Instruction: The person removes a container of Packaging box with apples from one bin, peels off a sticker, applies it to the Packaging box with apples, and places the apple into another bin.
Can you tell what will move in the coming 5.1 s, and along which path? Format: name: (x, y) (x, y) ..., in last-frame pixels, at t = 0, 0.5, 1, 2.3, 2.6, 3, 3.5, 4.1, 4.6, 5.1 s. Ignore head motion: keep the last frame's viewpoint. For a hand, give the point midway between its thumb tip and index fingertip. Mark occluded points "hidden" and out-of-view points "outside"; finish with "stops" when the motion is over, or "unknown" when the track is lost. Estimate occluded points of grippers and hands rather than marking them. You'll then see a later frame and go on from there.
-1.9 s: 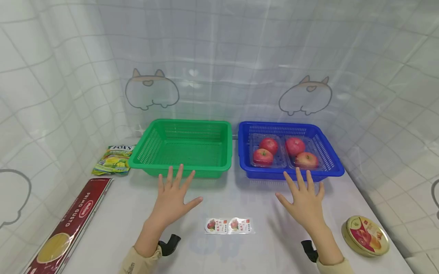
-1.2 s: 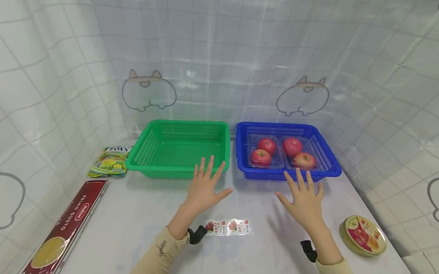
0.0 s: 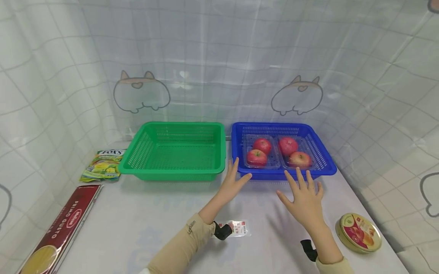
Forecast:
clear plastic box of two apples: (294, 153) (294, 153) (294, 153) (294, 152) (292, 152) (292, 153) (292, 152) (292, 152) (292, 150) (297, 143)
right hand: (277, 184) (279, 181) (289, 166) (303, 147) (302, 148) (301, 152) (300, 152) (300, 150) (305, 149) (310, 144)

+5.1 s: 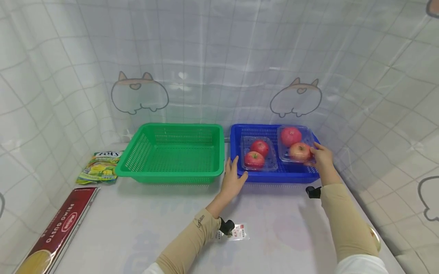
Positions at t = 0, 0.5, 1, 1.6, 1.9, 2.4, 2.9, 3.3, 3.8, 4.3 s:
clear plastic box of two apples: (296, 145) (292, 143) (289, 141) (279, 141) (274, 142) (266, 143) (262, 146) (260, 149) (257, 152) (255, 158)
right hand: (309, 146) (306, 143) (303, 142) (294, 143) (289, 144) (282, 148) (274, 155) (267, 160) (271, 159) (280, 146)

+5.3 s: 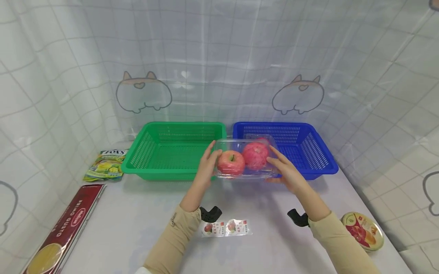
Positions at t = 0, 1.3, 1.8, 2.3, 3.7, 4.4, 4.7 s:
clear plastic box of two apples: (244, 159) (236, 184) (233, 195) (231, 198) stops
white fruit sticker: (237, 227) (237, 227) (237, 227) (237, 227) (237, 227) (236, 235) (238, 240)
clear backing strip with fruit label: (226, 228) (226, 228) (226, 228) (226, 228) (226, 228) (226, 238) (227, 241)
left hand: (211, 145) (200, 167) (198, 179) (198, 190) (193, 209) (210, 244) (212, 250)
right hand: (264, 153) (257, 177) (254, 188) (249, 190) (256, 201) (249, 215) (245, 222)

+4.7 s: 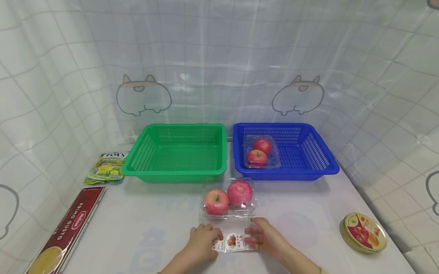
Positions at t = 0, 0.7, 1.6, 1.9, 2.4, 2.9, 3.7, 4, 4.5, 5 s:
white fruit sticker: (237, 241) (236, 244) (238, 235) (238, 232) (239, 203) (234, 188) (228, 187) (228, 189) stops
left hand: (213, 252) (220, 255) (224, 241) (222, 240) (217, 241) (225, 208) (221, 187) (220, 192) stops
right hand: (246, 223) (236, 236) (236, 222) (237, 218) (242, 194) (237, 182) (229, 187) (227, 191) stops

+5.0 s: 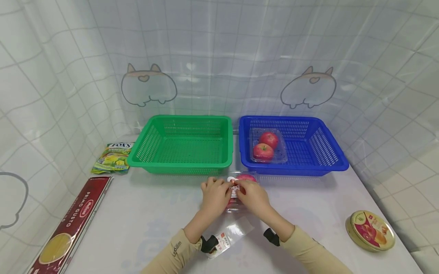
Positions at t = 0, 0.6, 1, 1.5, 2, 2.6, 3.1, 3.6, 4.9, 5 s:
clear plastic box of two apples: (233, 193) (233, 193) (233, 193) (233, 192) (234, 194) (233, 196) (237, 195) (242, 192) (210, 156) (209, 155)
white fruit sticker: (233, 187) (234, 188) (234, 188) (233, 188) (234, 190) (232, 192) (239, 191) (245, 183) (212, 151) (210, 149)
left hand: (227, 188) (224, 186) (222, 186) (207, 179) (207, 181) (203, 184) (201, 184) (212, 189) (183, 166) (181, 165)
right hand: (229, 187) (233, 190) (236, 190) (249, 184) (249, 185) (248, 185) (252, 174) (257, 160) (226, 165) (223, 163)

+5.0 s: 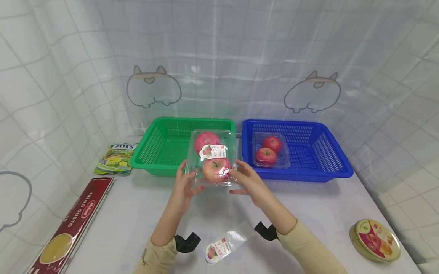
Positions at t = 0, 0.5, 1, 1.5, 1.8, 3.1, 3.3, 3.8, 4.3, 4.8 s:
clear plastic box of two apples: (212, 158) (205, 148) (202, 143) (205, 141) (204, 142) (203, 147) (204, 147) stops
white fruit sticker: (213, 152) (206, 142) (203, 137) (206, 136) (205, 137) (203, 142) (204, 141) (207, 143) stops
left hand: (184, 167) (180, 158) (168, 150) (134, 155) (131, 161) (132, 162) unknown
right hand: (226, 167) (217, 159) (213, 152) (215, 150) (213, 149) (212, 148) (211, 149) (215, 149) (212, 143) (210, 141)

